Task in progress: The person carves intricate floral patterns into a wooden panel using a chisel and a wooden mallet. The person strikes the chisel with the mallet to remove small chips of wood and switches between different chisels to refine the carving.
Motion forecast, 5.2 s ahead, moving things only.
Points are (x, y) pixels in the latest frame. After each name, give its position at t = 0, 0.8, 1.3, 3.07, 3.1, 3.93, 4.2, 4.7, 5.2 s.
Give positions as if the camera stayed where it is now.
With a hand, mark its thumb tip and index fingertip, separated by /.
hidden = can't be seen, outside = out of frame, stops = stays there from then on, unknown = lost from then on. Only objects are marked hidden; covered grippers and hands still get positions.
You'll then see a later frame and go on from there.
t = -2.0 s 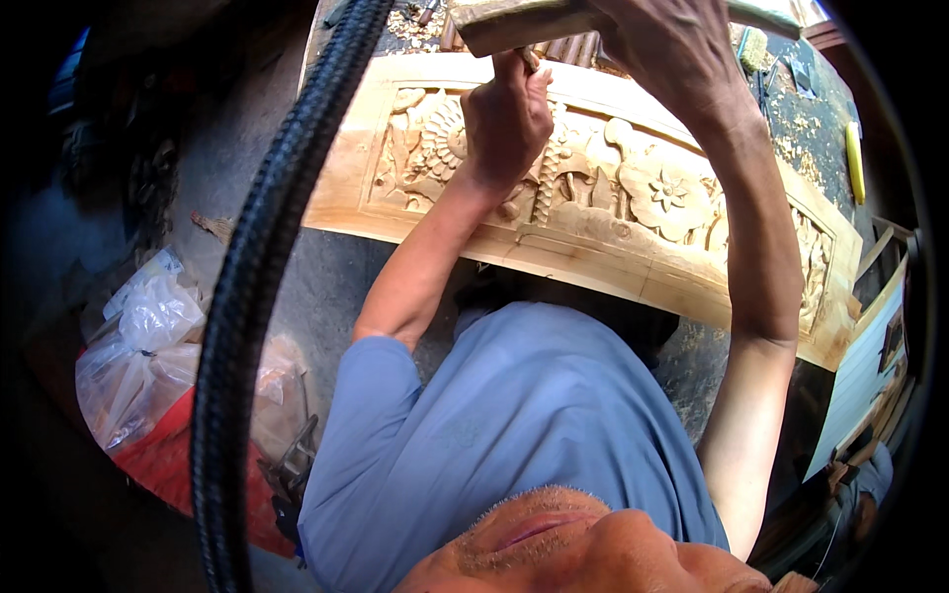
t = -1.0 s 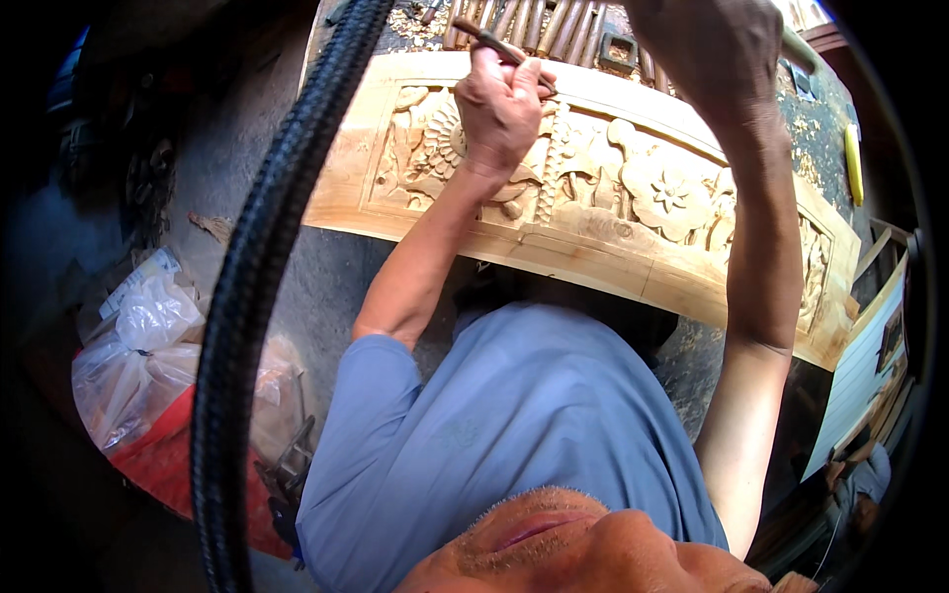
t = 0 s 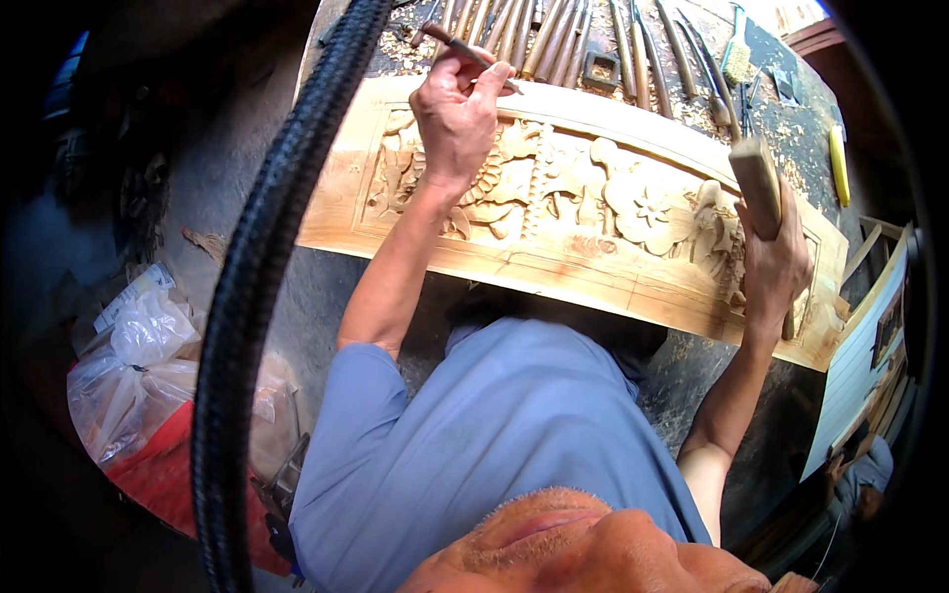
wood-handled carving chisel: (470, 55) (559, 17) (283, 100) (494, 32) (535, 25) (432, 84) (401, 107) (513, 108) (514, 81)
wooden mallet: (765, 208) (753, 252) (745, 264) (745, 264) (745, 264) (745, 264) (745, 264) (778, 239) (822, 277)
carved floral wooden panel: (580, 202) (580, 202) (584, 192) (573, 179) (571, 172) (581, 194) stops
left hand: (500, 65)/(495, 63) (581, 35)/(582, 38) (319, 92)/(321, 93) (501, 21)/(506, 22) (548, 21)/(554, 21) (607, 25)/(612, 27) (410, 97)/(404, 89) (556, 113)/(540, 105) (552, 91)/(544, 93)
right hand: (745, 206)/(781, 174) (727, 231)/(773, 215) (846, 302)/(852, 306) (837, 312)/(830, 321) (837, 308)/(830, 317) (833, 312)/(841, 308) (751, 290)/(778, 268) (764, 278)/(783, 252) (789, 272)/(798, 214)

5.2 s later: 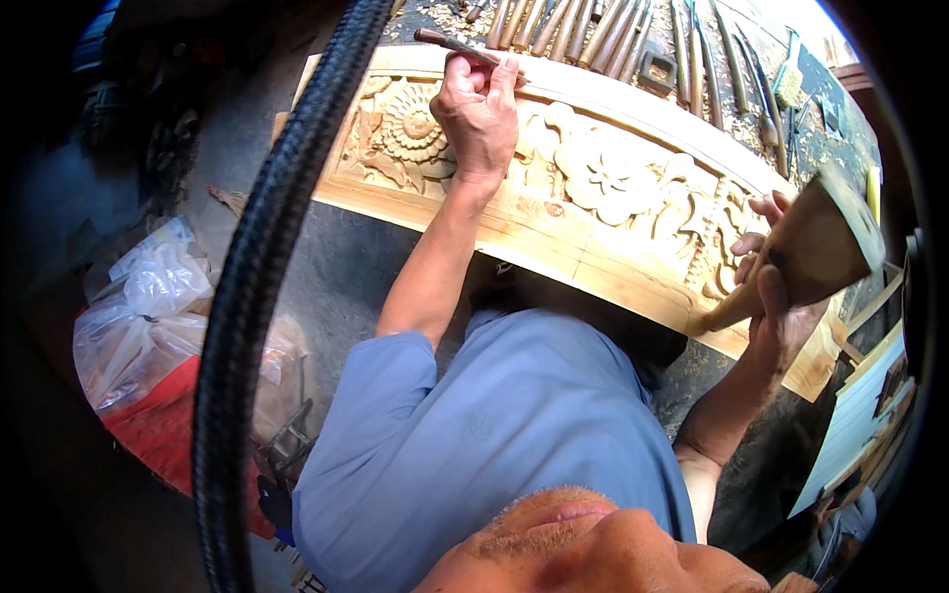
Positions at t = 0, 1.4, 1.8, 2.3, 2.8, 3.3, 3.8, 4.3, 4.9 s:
wood-handled carving chisel: (472, 52) (428, 79) (444, 67) (476, 47) (446, 52) (449, 51) (457, 45) (468, 35) (458, 44)
wooden mallet: (801, 259) (756, 87) (699, 25) outside outside outside hidden hidden hidden
left hand: (510, 61)/(503, 63) (464, 71)/(457, 74) (475, 66)/(470, 67) (496, 56)/(484, 54) (473, 53)/(466, 57) (476, 52)/(468, 55) (483, 52)/(475, 54) (498, 50)/(485, 49) (490, 50)/(480, 53)
right hand: (762, 256)/(783, 195) (762, 125)/(772, 69) (668, 71)/(700, 23) outside outside outside outside outside outside

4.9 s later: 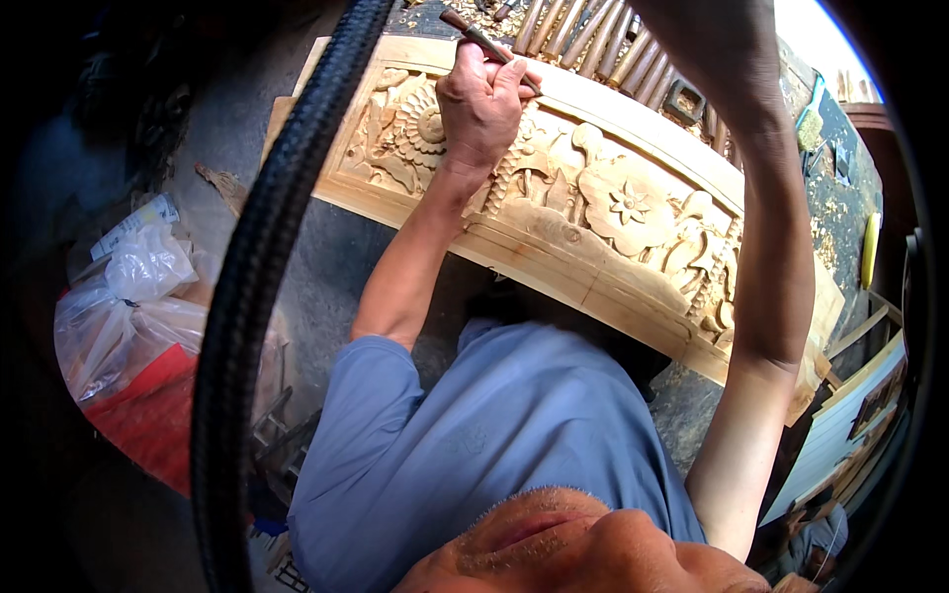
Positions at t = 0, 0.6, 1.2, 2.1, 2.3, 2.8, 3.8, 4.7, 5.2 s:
wood-handled carving chisel: (491, 47) (503, 48) (498, 49) (521, 46) (520, 58) (509, 53) (560, 68) (544, 59) (534, 59)
wooden mallet: hidden hidden (792, 73) (602, 27) (560, 28) (569, 31) (585, 38) (580, 31) hidden
left hand: (524, 60)/(513, 60) (535, 65)/(520, 63) (526, 60)/(517, 63) (547, 63)/(537, 61) (537, 70)/(524, 67) (538, 66)/(528, 67) (567, 79)/(557, 71) (565, 81)/(552, 73) (565, 71)/(550, 70)

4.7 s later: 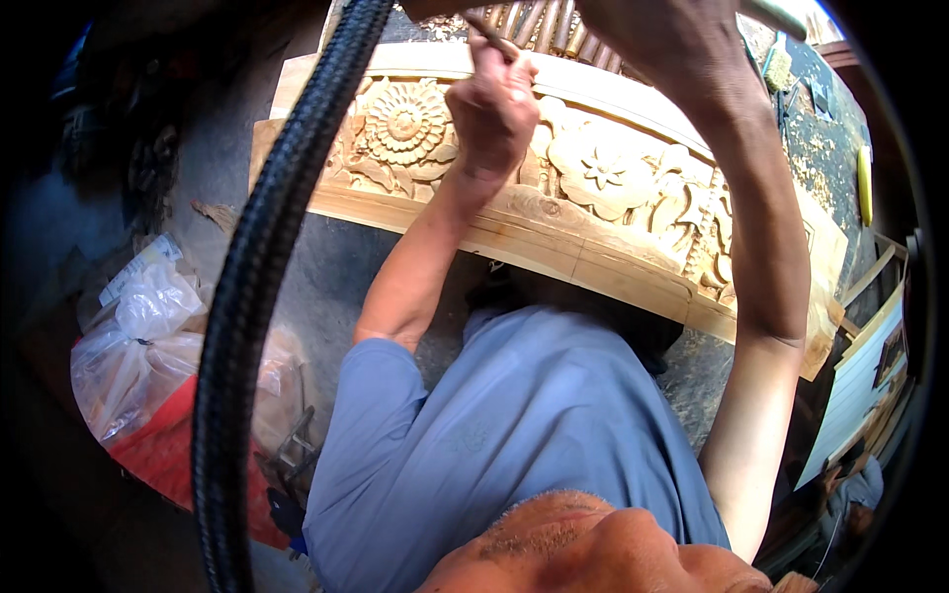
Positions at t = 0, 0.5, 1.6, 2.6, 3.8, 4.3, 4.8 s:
wood-handled carving chisel: (498, 42) (488, 42) (517, 45) (510, 38) (514, 41) (536, 42) (550, 48)
wooden mallet: (512, 3) hidden (536, 11) hidden hidden hidden (607, 16)
left hand: (522, 59)/(509, 53) (520, 49)/(506, 51) (535, 55)/(525, 51) (544, 53)/(531, 54) (547, 53)/(539, 55) (561, 60)/(550, 58) (565, 63)/(552, 58)

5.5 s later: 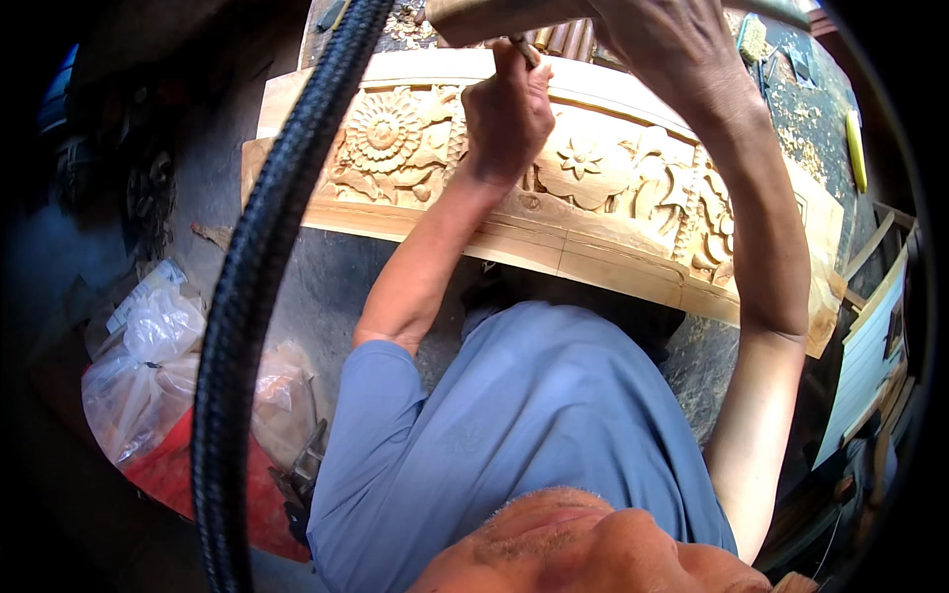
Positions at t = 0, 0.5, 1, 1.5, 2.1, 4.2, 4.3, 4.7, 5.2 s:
wood-handled carving chisel: (526, 52) (526, 49) (497, 46) (531, 43) (517, 42) outside outside outside (464, 60)
wooden mallet: (556, 10) (573, 7) hidden hidden hidden (733, 100) stops
left hand: (538, 60)/(526, 56) (536, 58)/(531, 58) (536, 55)/(526, 58) (553, 60)/(541, 59) (543, 58)/(534, 59) (598, 10)/(597, 9) (600, 8)/(599, 7) outside (495, 56)/(491, 59)

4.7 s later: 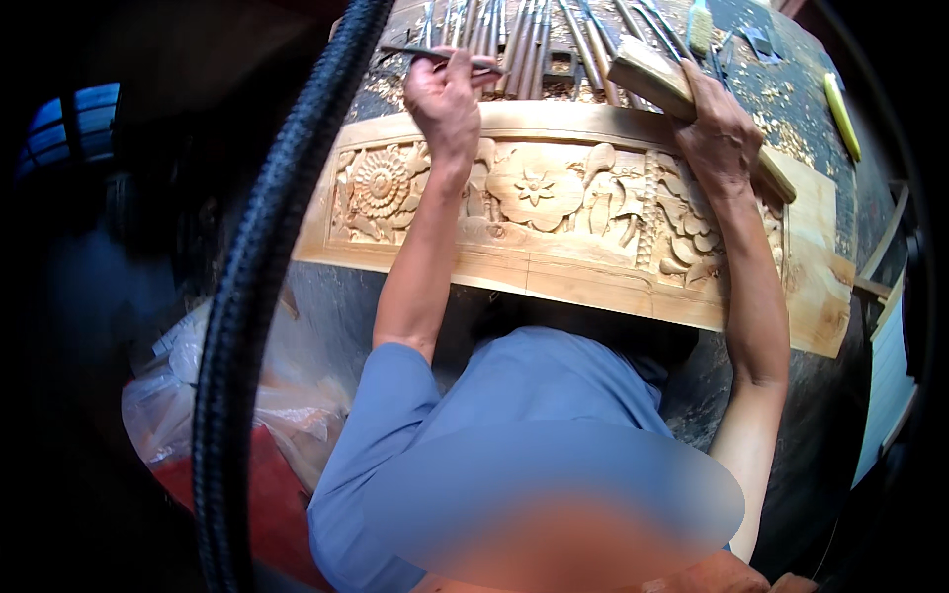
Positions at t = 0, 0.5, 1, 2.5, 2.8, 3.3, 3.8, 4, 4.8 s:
wood-handled carving chisel: (442, 58) (428, 119) (431, 138) (439, 146) (446, 143) (471, 103) (487, 100) (464, 95) (493, 100)
wooden mallet: (679, 98) (680, 101) (683, 99) (685, 101) (684, 101) (628, 61) (496, 59) (502, 41) (479, 66)
left hand: (463, 51)/(468, 54) (451, 112)/(451, 114) (461, 127)/(456, 124) (467, 137)/(458, 133) (478, 135)/(473, 130) (492, 114)/(489, 112) (498, 104)/(487, 104) (491, 99)/(483, 103) (499, 106)/(489, 105)
right hand: (681, 98)/(684, 62) (680, 98)/(688, 62) (687, 107)/(690, 65) (689, 116)/(690, 66) (690, 116)/(691, 67) (630, 76)/(638, 25) (516, 43)/(442, 7) (519, 31)/outside (501, 25)/(449, 1)

